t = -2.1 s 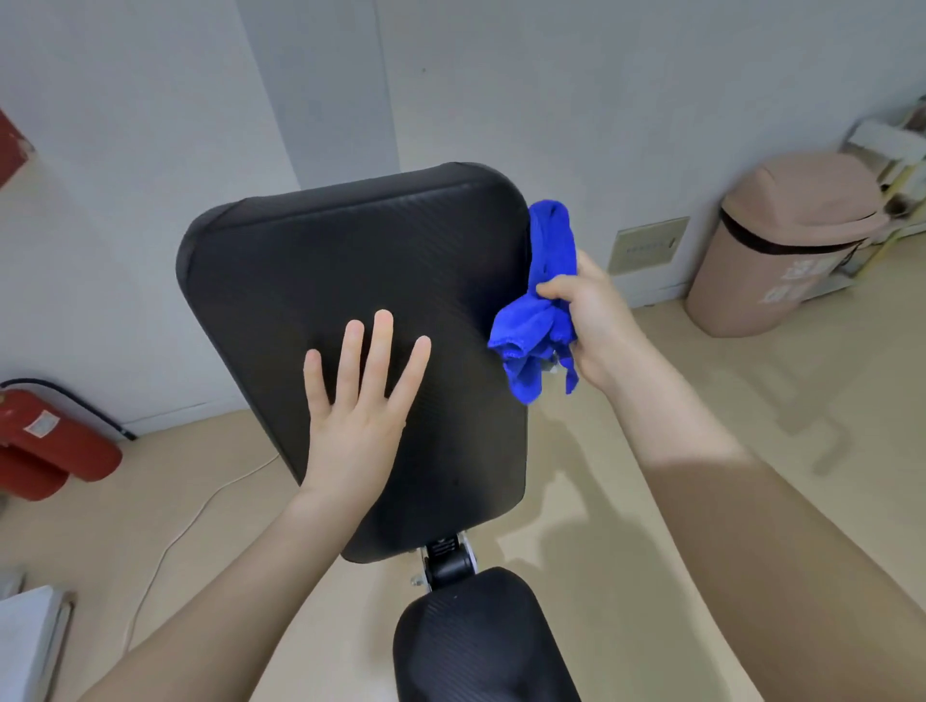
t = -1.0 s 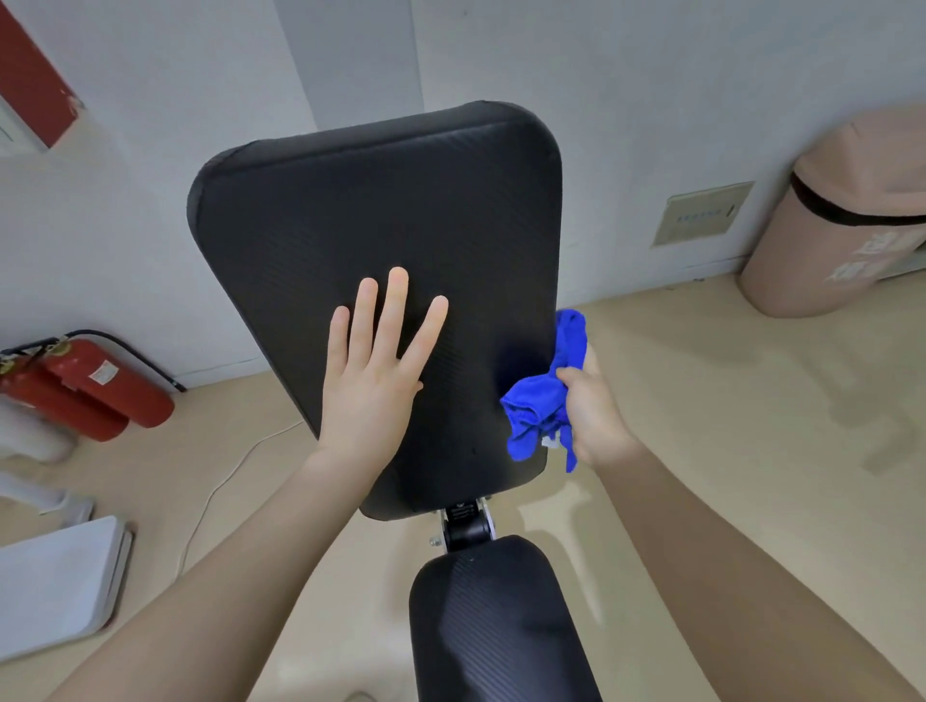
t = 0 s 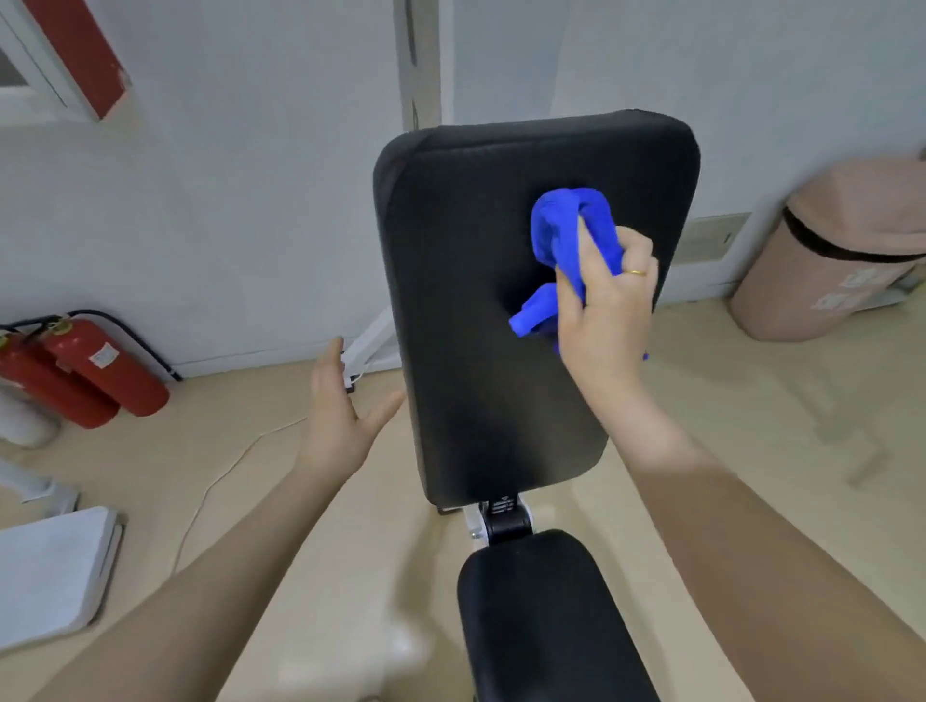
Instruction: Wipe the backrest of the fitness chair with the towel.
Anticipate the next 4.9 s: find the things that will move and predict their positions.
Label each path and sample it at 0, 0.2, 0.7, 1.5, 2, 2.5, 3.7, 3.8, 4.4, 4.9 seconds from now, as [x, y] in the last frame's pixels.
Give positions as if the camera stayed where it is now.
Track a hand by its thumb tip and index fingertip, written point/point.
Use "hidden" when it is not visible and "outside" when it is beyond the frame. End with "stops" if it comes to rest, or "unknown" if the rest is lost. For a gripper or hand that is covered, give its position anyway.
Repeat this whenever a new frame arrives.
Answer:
blue towel: [567, 252] [475, 338] [418, 212] [446, 301] [423, 231] [458, 397] [486, 376] [441, 395] [489, 375] [632, 387]
left hand: [402, 390]/[342, 338] [418, 387]/[381, 349] [411, 407]/[410, 367] [440, 425]/[423, 378] [438, 422]/[423, 383] [434, 425]/[431, 388] [437, 421]/[432, 384] [436, 421]/[429, 383] [435, 423]/[427, 372] [489, 412]/[489, 336]
right hand: [570, 280]/[569, 223] [503, 372]/[470, 316] [378, 223]/[376, 221] [385, 324]/[395, 312] [396, 229]/[387, 225] [472, 397]/[433, 371] [487, 401]/[493, 346] [443, 425]/[427, 367] [515, 403]/[481, 349] [649, 371]/[622, 339]

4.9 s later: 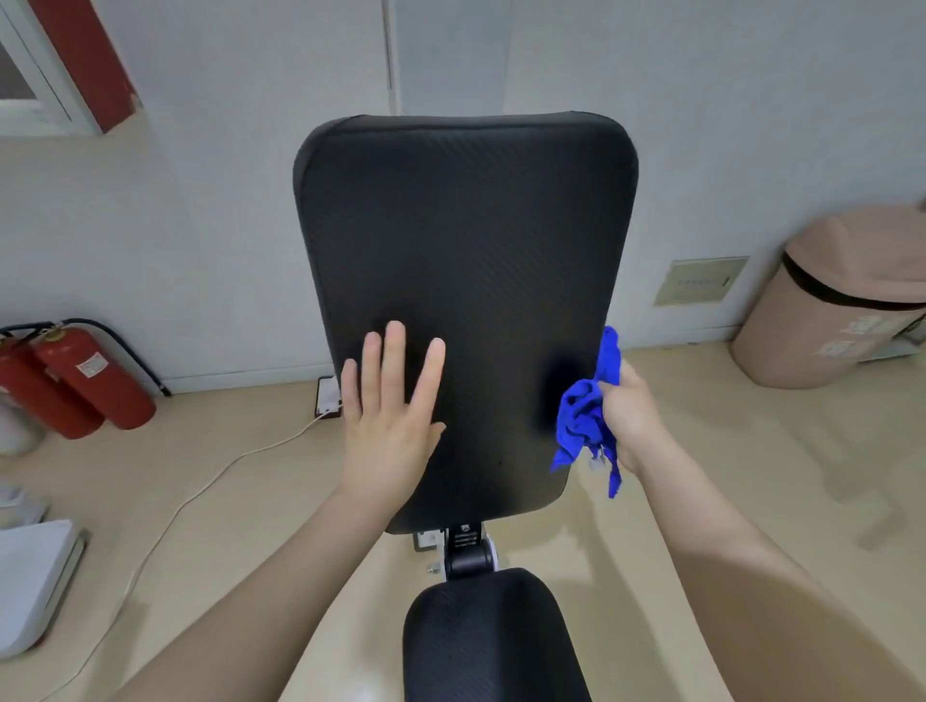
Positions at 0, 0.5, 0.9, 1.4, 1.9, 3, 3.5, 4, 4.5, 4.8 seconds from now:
blue towel: [589, 410] [579, 467] [580, 366] [526, 354] [455, 445] [415, 456] [391, 398] [374, 367] [388, 403] [385, 439]
left hand: [432, 426]/[426, 341] [446, 438]/[434, 342] [452, 441]/[439, 342] [369, 467]/[306, 408] [372, 499]/[363, 444] [376, 493]/[376, 446] [283, 516]/[301, 473] [282, 515]/[299, 485] [286, 503]/[305, 469] [310, 491]/[326, 458]
right hand: [607, 393]/[580, 357] [590, 442]/[576, 433] [569, 392]/[589, 355] [542, 388]/[529, 333] [470, 441]/[425, 434] [426, 480]/[377, 450] [331, 430]/[356, 417] [329, 380]/[343, 380] [356, 423]/[346, 411] [386, 435]/[344, 412]

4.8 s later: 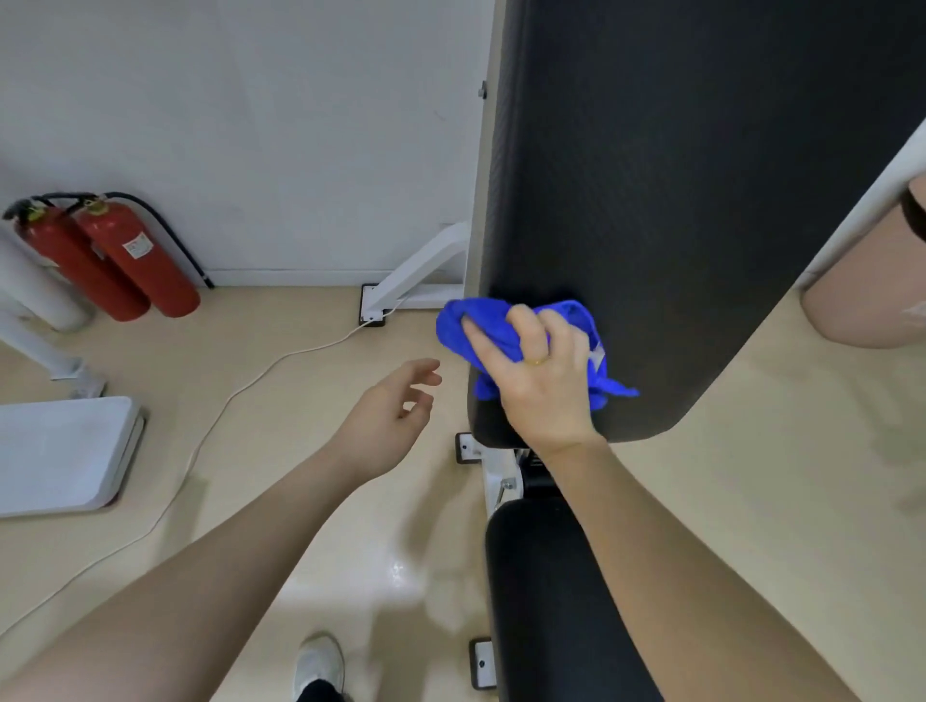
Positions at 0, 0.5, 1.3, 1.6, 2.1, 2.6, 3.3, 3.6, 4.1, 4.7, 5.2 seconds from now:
blue towel: [521, 344] [598, 283] [745, 337] [640, 356] [714, 311] [656, 383] [622, 419] [636, 431] [782, 299] [812, 259] [723, 384]
left hand: [424, 393]/[439, 360] [449, 388]/[472, 320] [503, 367]/[480, 312] [501, 371]/[482, 317] [503, 371]/[477, 315] [501, 373]/[490, 323] [503, 381]/[444, 363] [529, 390]/[441, 376] [702, 368]/[576, 332] [677, 339]/[567, 333] [688, 327]/[572, 324]
right hand: [517, 340]/[480, 308] [623, 306]/[606, 249] [739, 383]/[764, 311] [629, 386]/[649, 328] [689, 336]/[741, 289] [643, 402]/[678, 375] [626, 420]/[659, 407] [648, 439]/[673, 414] [798, 299]/[790, 237] [829, 252]/[820, 179] [743, 363]/[703, 324]

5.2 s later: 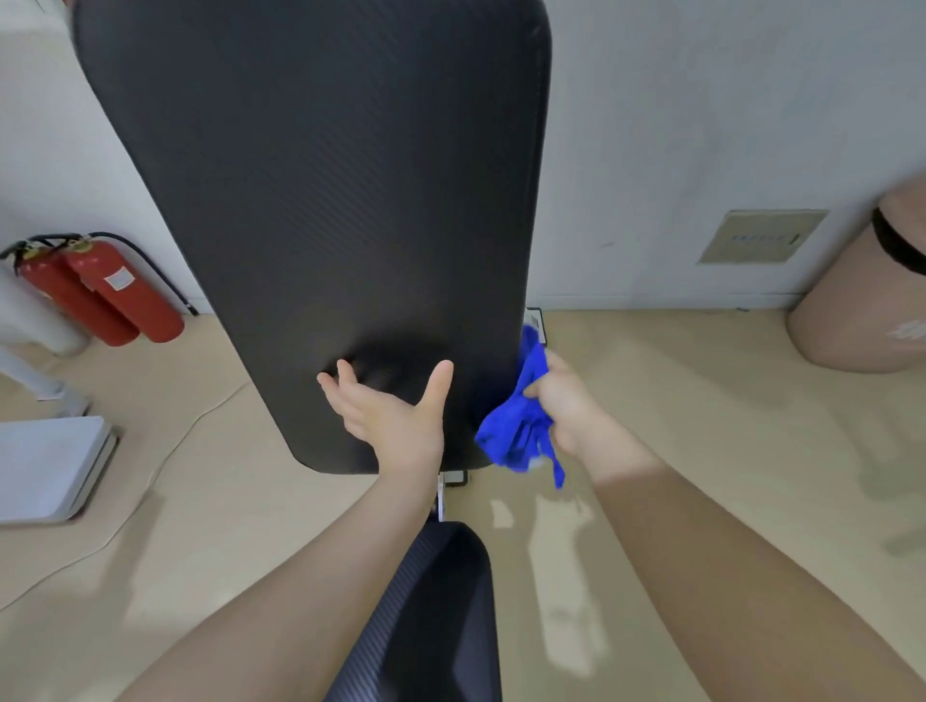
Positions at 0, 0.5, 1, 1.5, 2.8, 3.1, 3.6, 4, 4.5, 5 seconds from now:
blue towel: [521, 415] [505, 467] [522, 392] [435, 470] [394, 380] [283, 402] [295, 374] [260, 307] [309, 419] [361, 461]
left hand: [444, 361]/[341, 358] [438, 405]/[346, 366] [412, 411]/[347, 361] [355, 466]/[316, 407] [270, 457]/[286, 379] [250, 458]/[276, 385] [171, 422]/[185, 370] [179, 449]/[202, 407] [152, 490]/[178, 452] [230, 390]/[237, 353]
right hand: [535, 395]/[509, 356] [516, 459]/[503, 420] [535, 384]/[517, 342] [457, 482]/[442, 464] [394, 408]/[411, 360] [297, 430]/[285, 377] [235, 418]/[260, 401] [204, 315]/[234, 311] [265, 425]/[277, 405] [314, 468]/[319, 457]

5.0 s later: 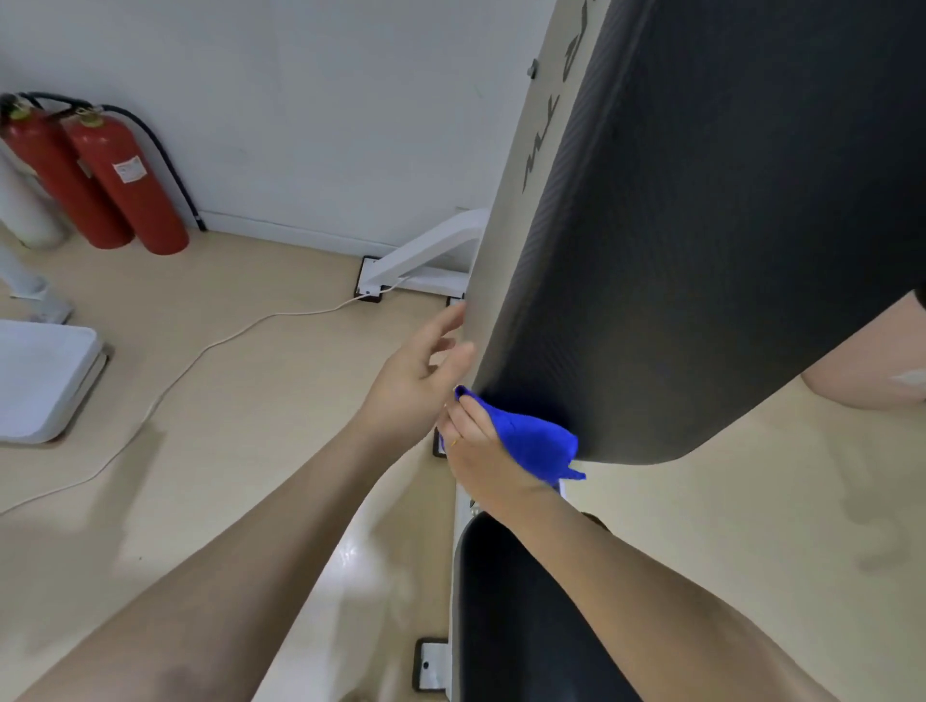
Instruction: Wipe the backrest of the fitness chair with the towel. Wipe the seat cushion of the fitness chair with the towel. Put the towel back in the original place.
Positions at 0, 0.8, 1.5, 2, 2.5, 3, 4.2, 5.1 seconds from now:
blue towel: [524, 440] [534, 449] [575, 560] [547, 673] [546, 562] [555, 631] outside outside
left hand: [469, 345]/[471, 300] [509, 339]/[520, 292] [567, 463]/[575, 449] [530, 625]/[534, 586] [534, 556]/[500, 496] [552, 643]/[529, 592] outside [786, 552]/outside
right hand: [472, 440]/[464, 427] [516, 475]/[488, 452] [603, 511]/[576, 509] [561, 625]/[558, 572] [512, 563]/[503, 501] [547, 654]/[552, 570] outside/[781, 687] outside/[904, 697]

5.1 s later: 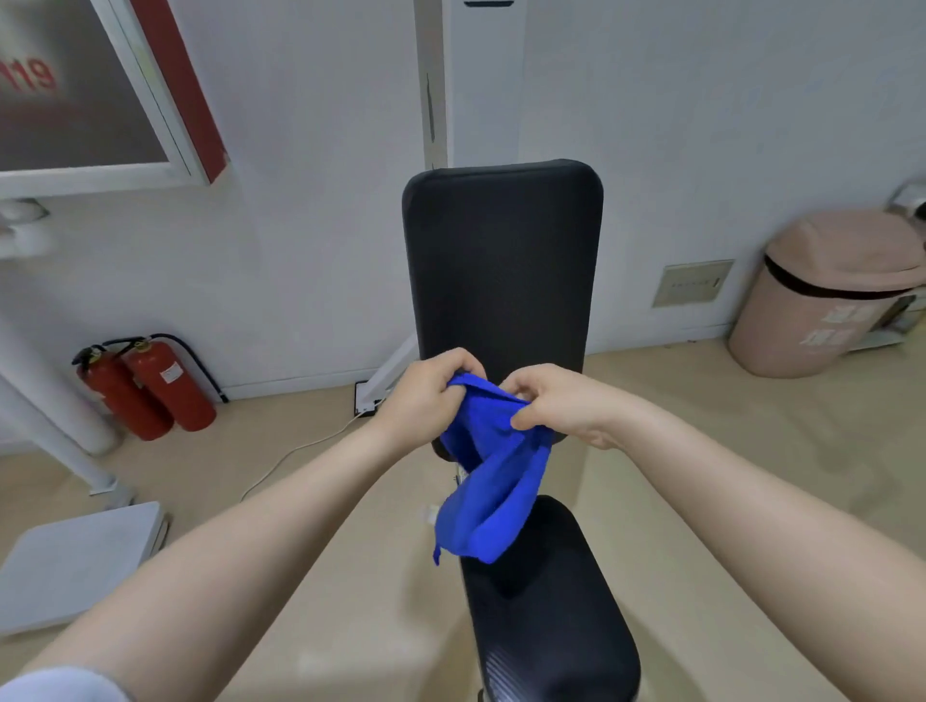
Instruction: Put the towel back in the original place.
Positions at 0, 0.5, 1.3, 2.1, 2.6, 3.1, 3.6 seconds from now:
blue towel: [489, 463] [464, 489] [339, 593] outside outside outside outside
left hand: [449, 387]/[480, 386] [415, 414]/[452, 424] [332, 545]/[316, 584] outside outside outside outside
right hand: [513, 424]/[497, 416] [543, 419]/[530, 432] [350, 492]/[351, 528] outside outside outside outside

